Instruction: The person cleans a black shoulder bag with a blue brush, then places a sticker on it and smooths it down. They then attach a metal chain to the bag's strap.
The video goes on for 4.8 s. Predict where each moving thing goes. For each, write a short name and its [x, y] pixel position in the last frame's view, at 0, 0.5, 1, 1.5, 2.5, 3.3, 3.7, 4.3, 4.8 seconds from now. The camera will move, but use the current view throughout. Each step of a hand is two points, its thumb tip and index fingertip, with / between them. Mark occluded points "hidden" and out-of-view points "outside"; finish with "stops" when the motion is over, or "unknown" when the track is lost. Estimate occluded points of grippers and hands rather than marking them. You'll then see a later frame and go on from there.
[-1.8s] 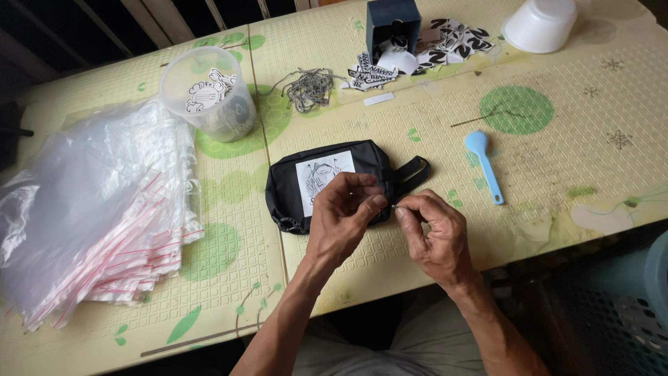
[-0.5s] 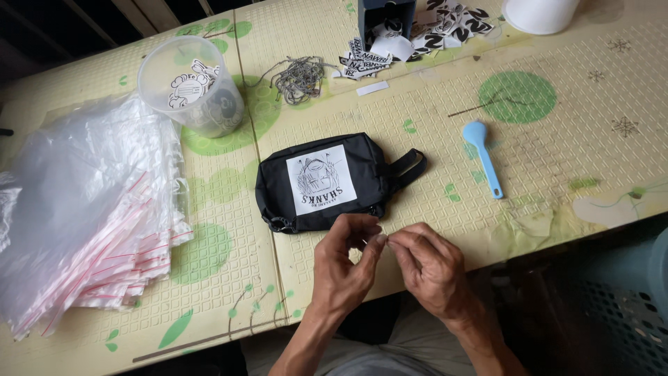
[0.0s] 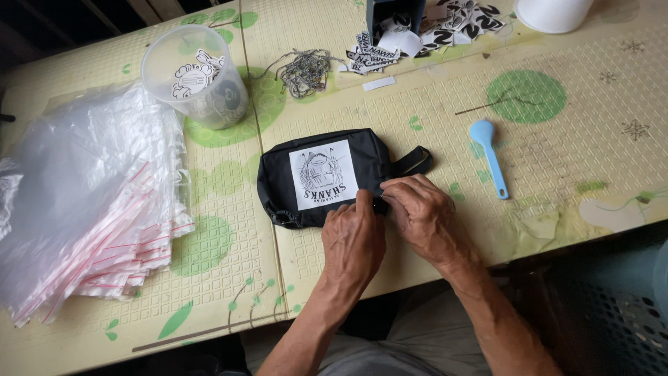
short metal ball chain: [380, 195] [378, 198] [373, 207] [369, 209] [369, 208] [383, 199] [377, 203] [372, 208] [371, 208]
left hand: [374, 220]/[371, 211] [370, 210]/[368, 198] [368, 204]/[360, 195] [364, 206]/[359, 192] [363, 206]/[359, 191] [368, 214]/[362, 196] [365, 208]/[360, 197] stops
right hand: [385, 193]/[382, 196] [386, 195]/[382, 199] [376, 204]/[379, 211] [373, 206]/[376, 211] [372, 204]/[374, 210] [384, 197]/[383, 200] [384, 202]/[378, 198] [379, 208]/[378, 208] [376, 208]/[376, 208]

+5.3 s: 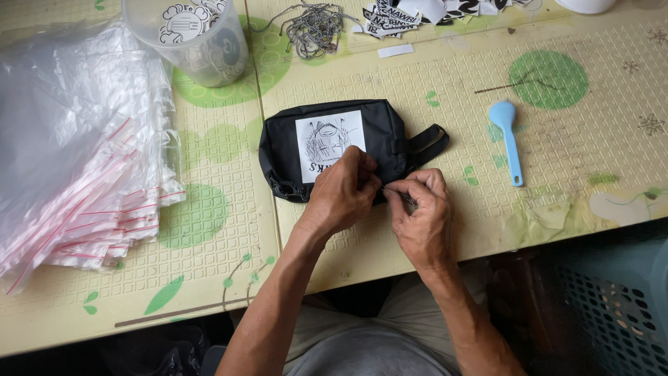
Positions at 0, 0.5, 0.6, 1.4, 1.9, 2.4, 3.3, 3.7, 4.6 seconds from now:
short metal ball chain: [382, 188] [384, 188] [384, 189] [387, 185] [383, 183] [385, 183] [380, 181] [378, 173] [391, 176]
left hand: [374, 186]/[372, 170] [373, 188]/[371, 168] [373, 188]/[372, 168] [372, 185]/[375, 173] [370, 181]/[374, 169] [371, 180]/[368, 168] [369, 177]/[378, 170] [370, 174]/[377, 166] [364, 156]/[357, 150]

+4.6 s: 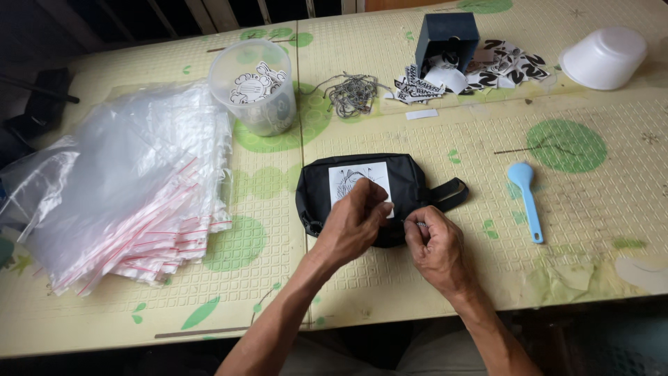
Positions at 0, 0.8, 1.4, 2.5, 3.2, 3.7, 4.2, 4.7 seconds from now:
short metal ball chain: [413, 223] [410, 221] [411, 222] [415, 213] [417, 217] [410, 213] [403, 213] [407, 210]
die-cut cartoon paper tag: hidden [277, 80] [269, 91] [385, 198] [392, 212] [394, 218] [398, 228] [406, 221]
left hand: [389, 203]/[383, 198] [267, 89]/[269, 82] [230, 69]/[250, 65] [380, 213]/[384, 206] [392, 220]/[391, 219] [394, 225]/[394, 219] [391, 220]/[399, 211] [397, 212]/[405, 193]

